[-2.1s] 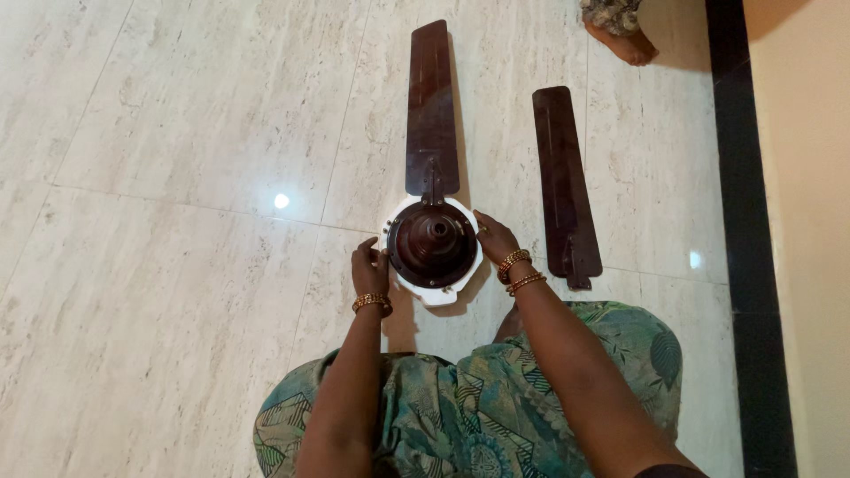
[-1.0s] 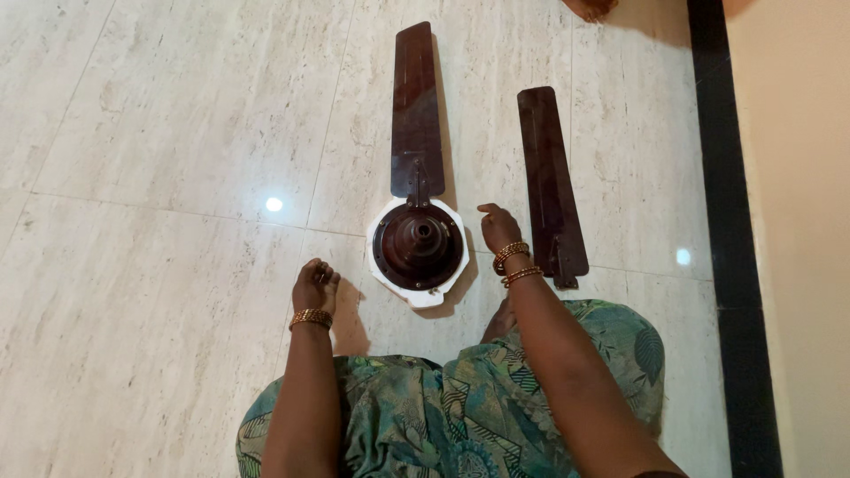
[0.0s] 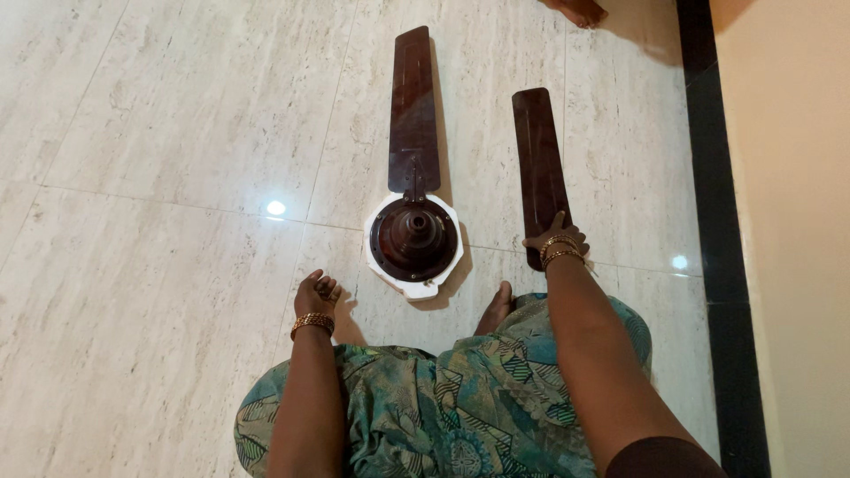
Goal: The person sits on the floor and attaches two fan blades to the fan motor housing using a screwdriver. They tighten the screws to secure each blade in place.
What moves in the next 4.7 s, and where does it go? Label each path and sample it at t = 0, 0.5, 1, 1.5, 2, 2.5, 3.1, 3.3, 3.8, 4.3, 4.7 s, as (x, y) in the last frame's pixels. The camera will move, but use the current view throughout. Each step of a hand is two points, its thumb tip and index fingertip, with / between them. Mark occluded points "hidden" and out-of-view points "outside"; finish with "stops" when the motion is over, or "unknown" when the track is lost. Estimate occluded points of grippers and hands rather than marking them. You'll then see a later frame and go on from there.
dark brown fan blade: (542, 181) (541, 181) (552, 164) (515, 138) (339, 196) (270, 275) (251, 293) (247, 297) (252, 312) (270, 309) (266, 312)
left hand: (314, 277)/(320, 273) (315, 276)/(321, 270) (316, 276)/(323, 271) (323, 267)/(329, 264) (331, 262)/(346, 248) (290, 282)/(298, 279) (292, 288)/(297, 283) (288, 292)/(302, 290) (290, 302)/(301, 300) (292, 305)/(304, 302) (286, 293)/(287, 286)
right hand: (521, 244)/(563, 213) (522, 243)/(563, 208) (557, 220)/(566, 219) (546, 199)/(547, 178) (427, 225)/(408, 203) (348, 276)/(328, 251) (371, 300)/(361, 272) (378, 301)/(359, 274) (362, 296)/(341, 271) stops

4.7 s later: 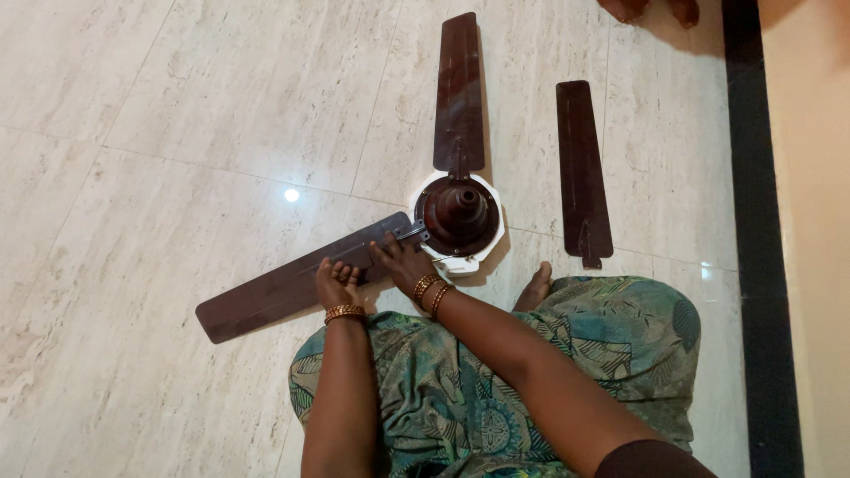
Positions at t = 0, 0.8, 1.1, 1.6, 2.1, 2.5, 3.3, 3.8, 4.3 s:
left hand: (326, 263)/(326, 258) (365, 229)/(393, 227) (364, 226)/(399, 222) (380, 231)/(419, 230) (382, 230)/(416, 235) (392, 248)/(374, 213) (389, 281)/(373, 218) stops
right hand: (400, 268)/(373, 242) (430, 301)/(428, 296) (432, 288)/(432, 280) (420, 272)/(408, 258) (446, 240)/(446, 234) (465, 258)/(466, 255) (467, 263)/(462, 257) (465, 261)/(457, 250) (486, 235)/(482, 232)

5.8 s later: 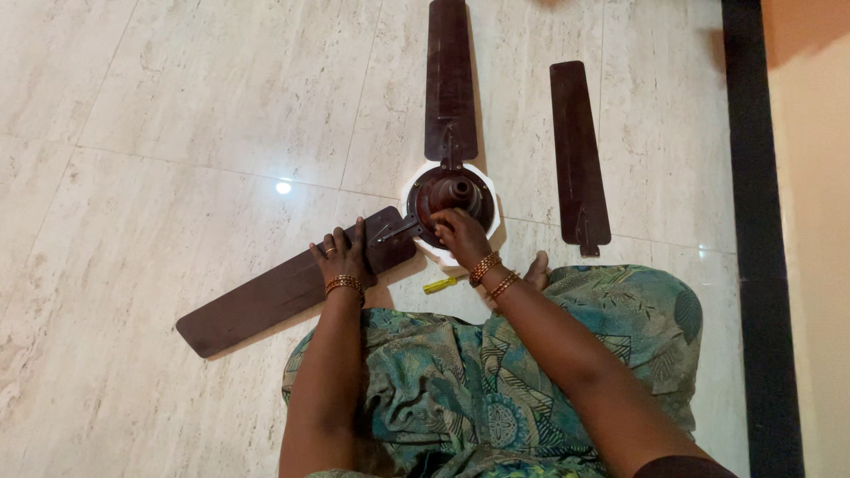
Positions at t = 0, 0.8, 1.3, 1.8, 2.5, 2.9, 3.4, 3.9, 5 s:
right hand: (438, 225)/(434, 219) (422, 217)/(418, 214) (418, 219)/(416, 215) (418, 215)/(413, 214) (420, 214)/(416, 213) (419, 216)/(415, 213) (417, 214)/(417, 212) (413, 216)/(415, 213) (410, 220)/(405, 219)

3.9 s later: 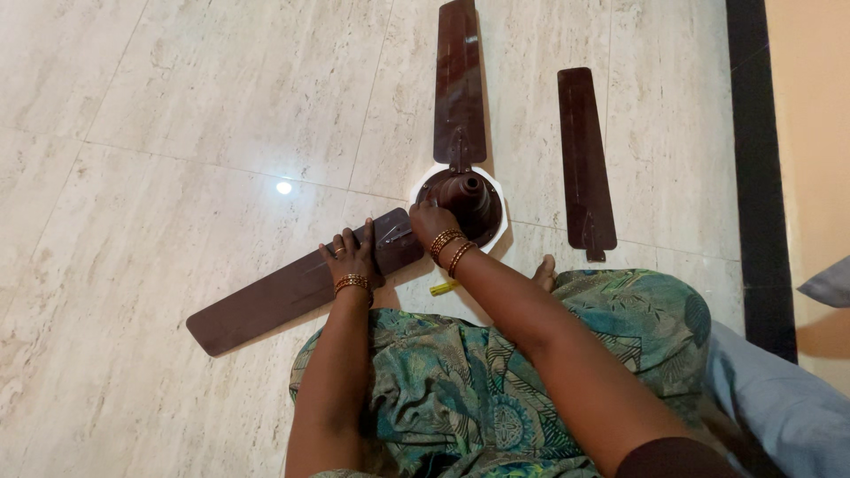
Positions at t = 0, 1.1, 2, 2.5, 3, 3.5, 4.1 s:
yellow-handled screwdriver: (449, 287) (449, 287) (440, 267) (434, 254) (433, 209) stops
right hand: (419, 217)/(421, 214) (417, 221)/(411, 220) (440, 300)/(434, 289) (428, 263)/(431, 251) (438, 210)/(432, 194) (430, 215)/(421, 200) (425, 216)/(426, 203)

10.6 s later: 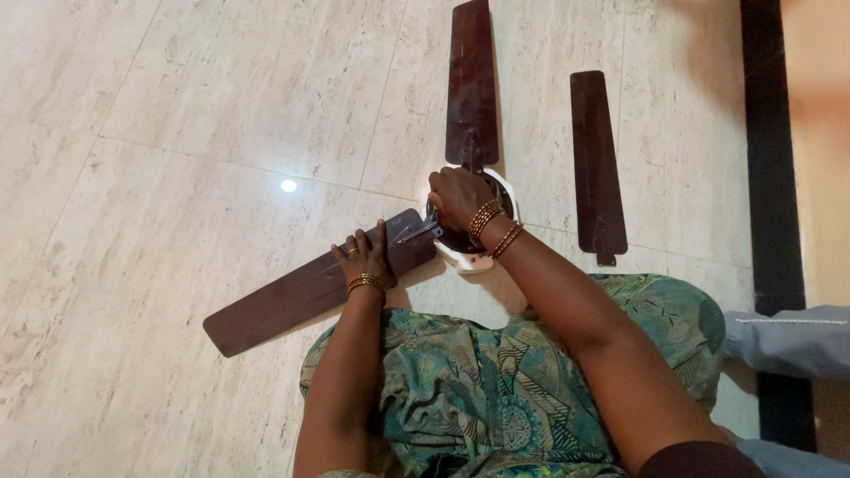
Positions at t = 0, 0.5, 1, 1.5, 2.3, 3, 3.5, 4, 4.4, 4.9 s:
yellow-handled screwdriver: (434, 204) (432, 209) (434, 206) (436, 206) (432, 204) (521, 271) hidden hidden hidden hidden
small metal screw: (474, 260) (474, 260) (474, 260) (474, 260) (474, 260) (474, 260) (465, 250) (457, 240) (450, 232) (438, 230)
right hand: (428, 195)/(437, 191) (429, 206)/(430, 203) (430, 208)/(446, 202) (430, 196)/(439, 191) (424, 206)/(444, 199) (477, 213)/(474, 214) (479, 272)/(471, 262) (470, 271)/(468, 258) (451, 233)/(451, 227) (440, 228)/(437, 227)

